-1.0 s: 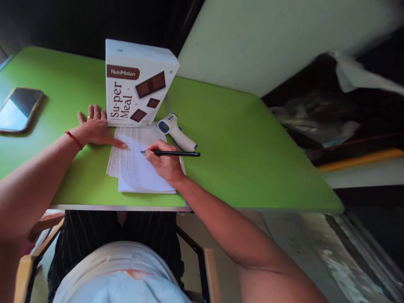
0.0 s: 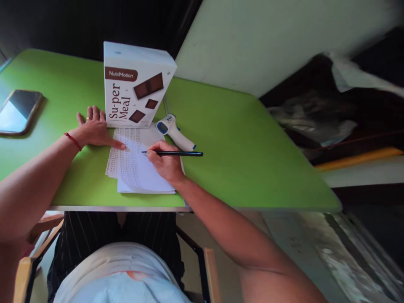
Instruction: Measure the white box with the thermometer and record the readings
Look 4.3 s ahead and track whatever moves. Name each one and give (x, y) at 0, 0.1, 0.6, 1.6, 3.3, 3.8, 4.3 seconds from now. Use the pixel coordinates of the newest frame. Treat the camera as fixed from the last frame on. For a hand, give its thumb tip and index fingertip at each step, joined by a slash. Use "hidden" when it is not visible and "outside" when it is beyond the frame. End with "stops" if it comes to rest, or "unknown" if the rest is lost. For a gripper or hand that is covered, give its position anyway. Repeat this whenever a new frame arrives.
white NutriMotion Super Meal box: (135, 91) (135, 91) (135, 91) (135, 91) hidden (130, 84) (131, 87)
black pen: (172, 153) (172, 153) (171, 154) (173, 153) (160, 164) stops
white and blue infrared thermometer: (174, 133) (174, 133) (174, 133) (174, 133) (169, 129) (174, 114) (149, 127)
right hand: (147, 152)/(149, 156) (146, 152)/(149, 155) (145, 152)/(148, 156) (146, 152)/(149, 155) (165, 132)/(163, 126) (166, 123)/(170, 124) (139, 123)/(141, 135)

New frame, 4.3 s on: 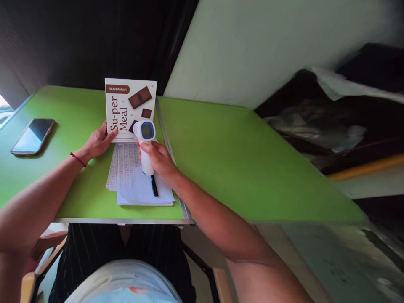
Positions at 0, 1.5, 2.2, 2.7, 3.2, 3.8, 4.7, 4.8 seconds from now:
left hand: (119, 129)/(117, 127) (120, 131)/(120, 129) (121, 132)/(119, 127) (123, 137)/(118, 127) stops

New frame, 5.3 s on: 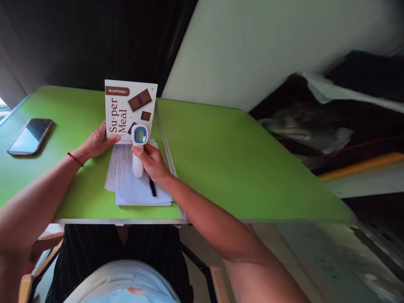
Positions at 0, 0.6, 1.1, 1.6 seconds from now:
white and blue infrared thermometer: (139, 146) (139, 146) (161, 136) (169, 141)
left hand: (122, 138)/(116, 128) (121, 139)/(115, 128) (118, 141)/(111, 116) (120, 149)/(111, 129)
right hand: (129, 145)/(135, 154) (129, 145)/(134, 154) (151, 141)/(155, 137) (164, 148)/(170, 147)

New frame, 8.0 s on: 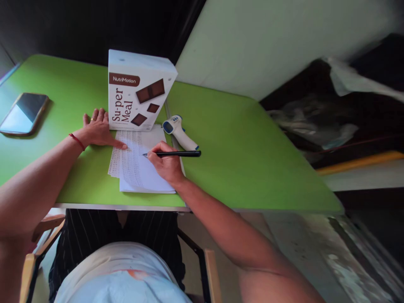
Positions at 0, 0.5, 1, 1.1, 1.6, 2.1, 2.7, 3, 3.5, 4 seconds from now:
white NutriMotion Super Meal box: (138, 96) (138, 96) (136, 98) (135, 98) (132, 87) (136, 92) stops
black pen: (172, 154) (175, 153) (162, 159) (162, 160) (163, 180) stops
white and blue infrared thermometer: (179, 133) (179, 133) (179, 133) (179, 133) (173, 129) (162, 127) (149, 132) stops
right hand: (146, 152)/(152, 157) (149, 150)/(154, 155) (150, 152)/(149, 149) (154, 152)/(147, 147) (170, 140)/(172, 132) (151, 130)/(150, 128) (135, 133)/(138, 138) (135, 134)/(137, 138) (133, 136)/(137, 140) (132, 136)/(137, 141)

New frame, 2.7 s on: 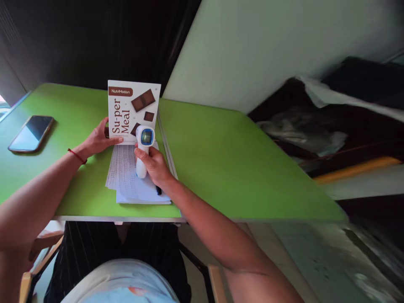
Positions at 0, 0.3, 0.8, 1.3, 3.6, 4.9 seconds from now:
left hand: (125, 142)/(120, 124) (126, 141)/(120, 130) (125, 143)/(120, 131) (125, 143)/(119, 130) (128, 145)/(123, 127) (126, 146)/(123, 134)
right hand: (132, 148)/(136, 152) (132, 149)/(135, 152) (130, 150)/(135, 154) (129, 150)/(135, 155) (131, 151)/(133, 154) (131, 162)/(136, 167)

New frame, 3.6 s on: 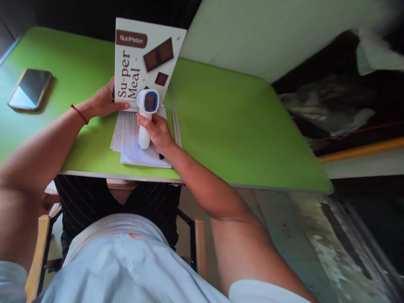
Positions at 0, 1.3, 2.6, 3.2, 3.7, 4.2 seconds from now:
white NutriMotion Super Meal box: (145, 66) (139, 78) (133, 77) (131, 79) (133, 77) (135, 76)
black pen: (161, 157) (161, 157) (161, 157) (161, 157) (159, 139) (169, 127)
white and blue infrared thermometer: (146, 114) (146, 108) (175, 103) (174, 123) (178, 117) (178, 117)
left hand: (131, 109)/(125, 89) (128, 109)/(125, 96) (124, 108)/(114, 87) (123, 107)/(116, 90) stops
right hand: (134, 115)/(135, 120) (133, 126)/(138, 133) (160, 115)/(162, 123) (167, 135)/(174, 131) (158, 142)/(152, 137) (159, 132)/(147, 136)

